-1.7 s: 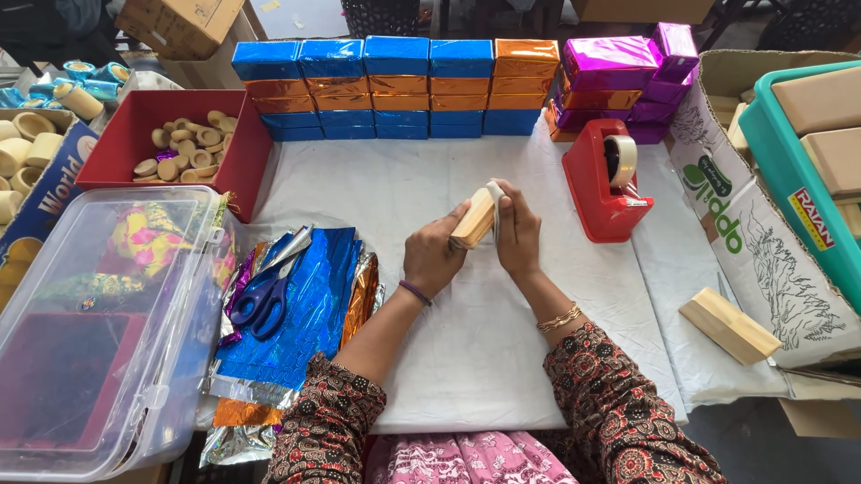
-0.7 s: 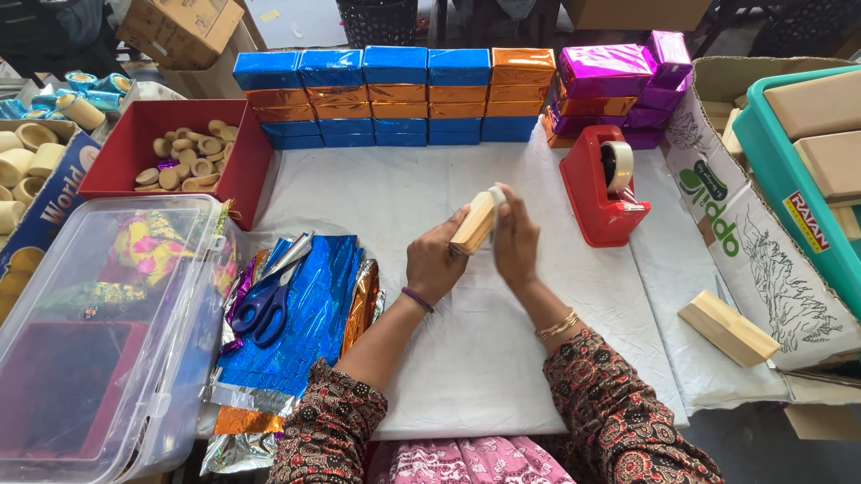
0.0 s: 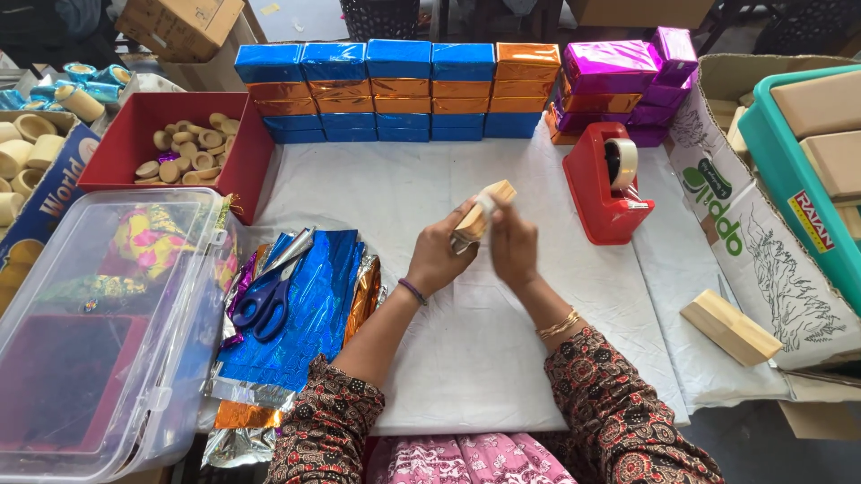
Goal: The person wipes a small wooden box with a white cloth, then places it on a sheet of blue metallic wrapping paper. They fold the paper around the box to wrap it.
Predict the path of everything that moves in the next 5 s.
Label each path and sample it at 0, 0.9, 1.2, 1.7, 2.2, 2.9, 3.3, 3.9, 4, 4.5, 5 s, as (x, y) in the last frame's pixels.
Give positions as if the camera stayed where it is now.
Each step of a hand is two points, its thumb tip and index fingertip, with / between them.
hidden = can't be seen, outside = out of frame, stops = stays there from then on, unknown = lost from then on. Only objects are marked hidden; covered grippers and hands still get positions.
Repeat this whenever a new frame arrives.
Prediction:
wooden box base with two round holes: (484, 211) (469, 203) (463, 193) (461, 198) (458, 199) (484, 201) (470, 199) (490, 221) (487, 225) (490, 224) (438, 223)
wooden box lid: (472, 221) (452, 268) (459, 240) (459, 259) (449, 252) (467, 253) (459, 255) (457, 268) (455, 270) (465, 260) (423, 214)
small white cloth: (486, 203) (475, 217) (478, 219) (487, 203) (478, 202) (505, 207) (494, 205) (520, 194) (518, 196) (529, 199) (455, 233)
left hand: (477, 243)/(473, 195) (473, 244)/(459, 185) (467, 238)/(452, 178) (471, 237)/(443, 177) (459, 229)/(436, 176) (480, 249)/(473, 186) (468, 243)/(444, 171) (479, 248)/(473, 187) (482, 247)/(474, 193) (492, 263)/(470, 215) (446, 202)/(442, 196)
right hand: (490, 216)/(482, 196) (476, 225)/(472, 207) (471, 219)/(463, 204) (490, 202)/(484, 199) (499, 203)/(500, 195) (495, 203)/(504, 202) (490, 207)/(497, 204) (524, 185)/(523, 197) (519, 187)/(519, 198) (537, 187)/(528, 199) (460, 221)/(460, 224)

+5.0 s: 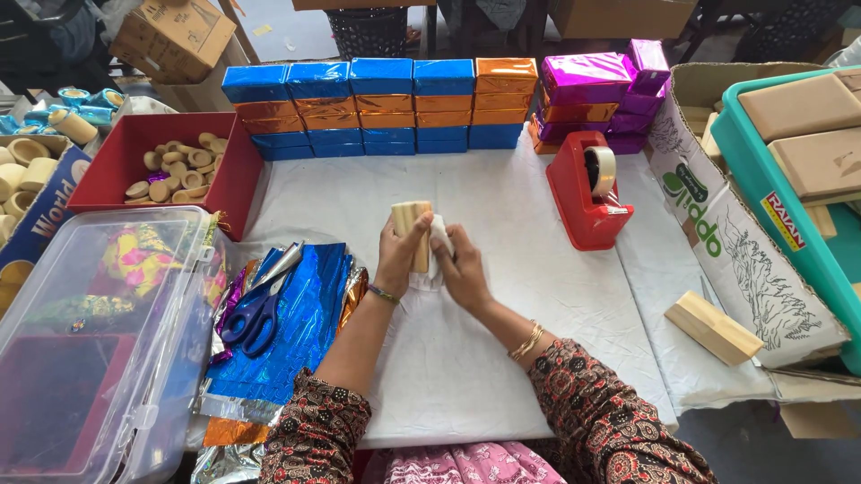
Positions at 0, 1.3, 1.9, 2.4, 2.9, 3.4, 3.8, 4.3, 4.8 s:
wooden box base with two round holes: (420, 237) (413, 226) (445, 254) (443, 240) (450, 235) (453, 238) (450, 242) (460, 234) (460, 233)
wooden box lid: (405, 229) (402, 223) (433, 246) (435, 239) (451, 244) (453, 246) (450, 250) (465, 239) (466, 237)
small white cloth: (437, 246) (415, 253) (447, 216) (456, 212) (471, 209) (476, 219) (468, 225) (434, 246) (430, 248)
left hand: (426, 216)/(423, 210) (386, 211)/(401, 207) (424, 225)/(439, 216) (456, 243)/(431, 209) (452, 253)/(439, 224) (455, 259)/(444, 239) (455, 260)/(445, 242) (435, 249)/(432, 246) (432, 254)/(427, 243)
right hand: (441, 234)/(441, 238) (434, 252)/(425, 241) (448, 233)/(446, 217) (451, 228)/(455, 213) (475, 211)/(479, 202) (471, 217)/(475, 210) (461, 226)/(466, 220) (439, 243)/(442, 232) (437, 249)/(437, 235)

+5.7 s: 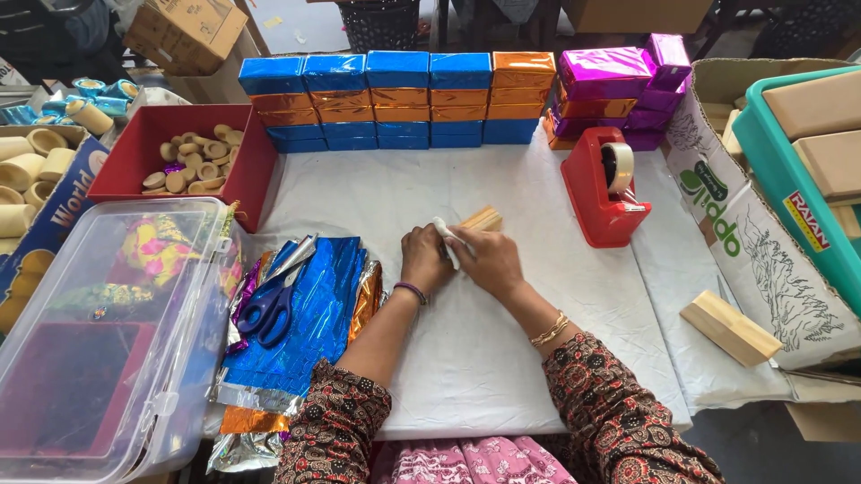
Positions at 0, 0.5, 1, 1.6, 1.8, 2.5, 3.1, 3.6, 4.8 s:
wooden box base with two round holes: (476, 226) (464, 224) (464, 237) (466, 236) (450, 214) (471, 239) (468, 235) (457, 236) (464, 245)
wooden box lid: (482, 230) (458, 222) (456, 234) (457, 232) (436, 212) (461, 235) (454, 231) (447, 233) (455, 242)
small white cloth: (448, 238) (487, 211) (470, 208) (477, 204) (436, 246) (481, 200) (474, 205) (445, 233) (465, 212)
left hand: (453, 247)/(448, 238) (471, 237)/(454, 222) (446, 217)/(465, 225) (448, 215)/(471, 223) (423, 205)/(448, 212) (457, 220)/(477, 227) (477, 233)/(459, 217) (428, 216)/(460, 221) (441, 216)/(464, 217)
right hand: (452, 236)/(453, 225) (492, 206)/(488, 196) (474, 224)/(468, 207) (480, 214)/(477, 197) (450, 249)/(439, 231) (485, 215)/(480, 201) (477, 220)/(475, 201) (455, 237)/(452, 225) (475, 225)/(472, 209)

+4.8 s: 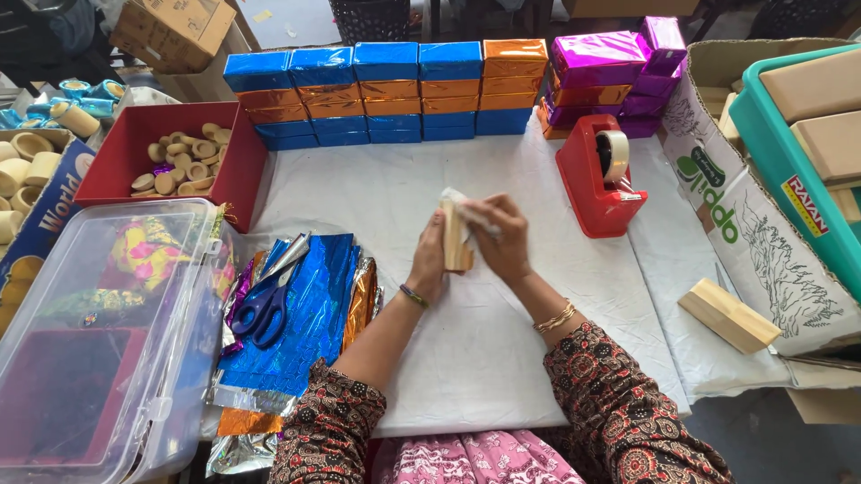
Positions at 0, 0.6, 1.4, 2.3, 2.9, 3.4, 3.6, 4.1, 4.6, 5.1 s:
wooden box base with two round holes: (460, 241) (453, 229) (418, 213) (453, 238) (454, 234) (448, 225) (424, 215) (453, 223) (469, 216) (456, 215)
wooden box lid: (451, 238) (443, 230) (405, 215) (443, 238) (444, 234) (440, 224) (414, 215) (446, 225) (456, 235) (440, 247)
small white cloth: (460, 207) (449, 214) (422, 241) (454, 205) (463, 198) (476, 198) (436, 237) (524, 190) (532, 193) (532, 193)
left hand: (436, 212)/(460, 213) (423, 211)/(454, 213) (375, 206)/(412, 197) (423, 212)/(454, 219) (425, 211)/(450, 213) (429, 205)/(444, 208) (398, 197)/(421, 195) (469, 227)/(438, 212) (480, 248)/(460, 216) (460, 248)/(429, 201)
right hand: (470, 220)/(466, 204) (462, 224)/(458, 210) (429, 252)/(427, 233) (462, 218)/(456, 199) (469, 214)/(462, 195) (473, 208)/(474, 201) (446, 234)/(442, 223) (514, 190)/(521, 175) (470, 227)/(471, 189) (469, 231)/(472, 195)

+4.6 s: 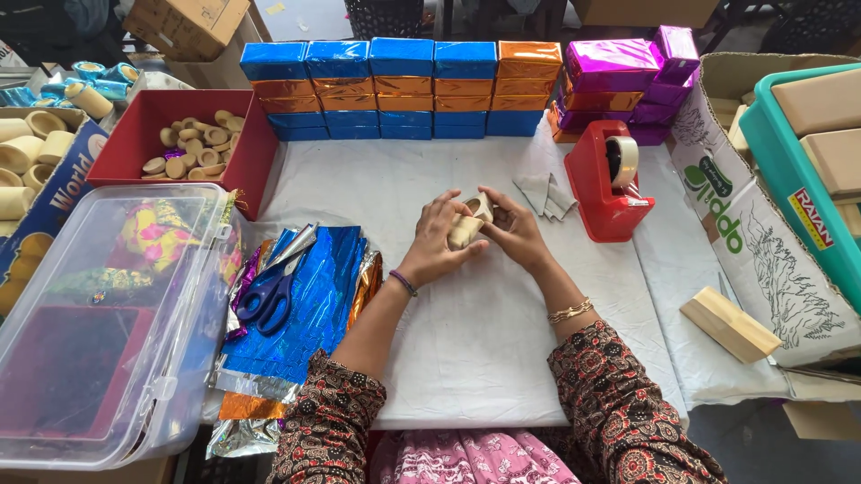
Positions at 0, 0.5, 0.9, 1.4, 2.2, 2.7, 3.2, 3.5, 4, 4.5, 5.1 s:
wooden box base with two round holes: (479, 212) (466, 211) (464, 228) (468, 206) stops
wooden box lid: (464, 231) (447, 244) (424, 246) (406, 223) stops
small white cloth: (545, 196) (545, 196) (545, 196) (545, 196) (530, 186) (527, 184) (491, 164) (471, 176) (463, 184) (473, 184) (475, 181)
small round wooden cup: hidden hidden hidden hidden hidden (193, 93) (463, 170) (457, 190) hidden hidden hidden
left hand: (486, 245)/(467, 213) (465, 245)/(437, 198) (440, 253)/(432, 202) (236, 108)/(208, 99) (209, 153)/(202, 157) (206, 83)/(196, 93) (460, 164)/(464, 161) (463, 186)/(470, 182) (448, 187)/(467, 184) (461, 181)/(472, 186) (474, 184)/(468, 180)
right hand: (476, 225)/(479, 187) (475, 228)/(480, 193) (479, 249)/(476, 211) (529, 207)/(548, 180) (523, 201)/(534, 195) (520, 195)/(531, 179) (497, 182)/(498, 170) (477, 193)/(477, 178) (469, 193)/(470, 186) (474, 198)/(471, 188) (475, 192)/(472, 196)

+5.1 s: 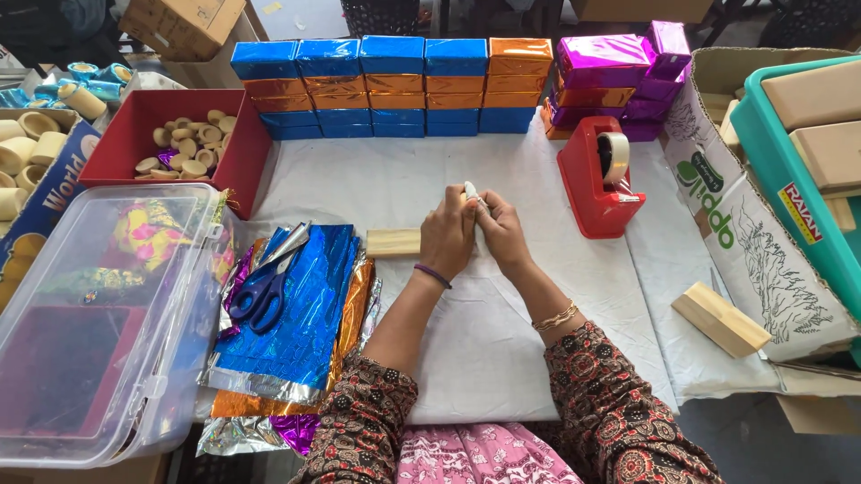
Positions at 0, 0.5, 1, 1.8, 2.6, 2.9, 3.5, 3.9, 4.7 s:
wooden box base with two round holes: (464, 229) (464, 229) (464, 229) (464, 229) (464, 229) (464, 229) (439, 238) (441, 241) (456, 244)
wooden box lid: (396, 242) (396, 242) (396, 242) (396, 242) (396, 242) (396, 242) (396, 242) (393, 257) (444, 233)
small white cloth: (472, 195) (516, 187) (492, 186) hidden (461, 238) hidden hidden hidden (477, 235)
small round wooden cup: hidden (473, 218) (468, 236) (468, 236) (468, 236) (468, 236) (465, 237) (463, 238) hidden
small round wooden cup: hidden hidden hidden hidden hidden (428, 220) (451, 224) (441, 230) hidden
left hand: (472, 197)/(466, 192) (482, 209)/(472, 207) (456, 193)/(454, 193) (443, 204)/(458, 185) (444, 201)/(460, 185) (427, 201)/(435, 180) (426, 189)/(426, 181) (415, 223)/(389, 222) (451, 261)/(444, 195)
right hand: (473, 204)/(470, 208) (515, 178)/(516, 187) (490, 193)/(492, 196) (453, 226)/(445, 222) (458, 224)/(453, 218) (473, 209)/(471, 201) (452, 238)/(458, 213) (445, 253)/(459, 204) (463, 260)/(470, 217)

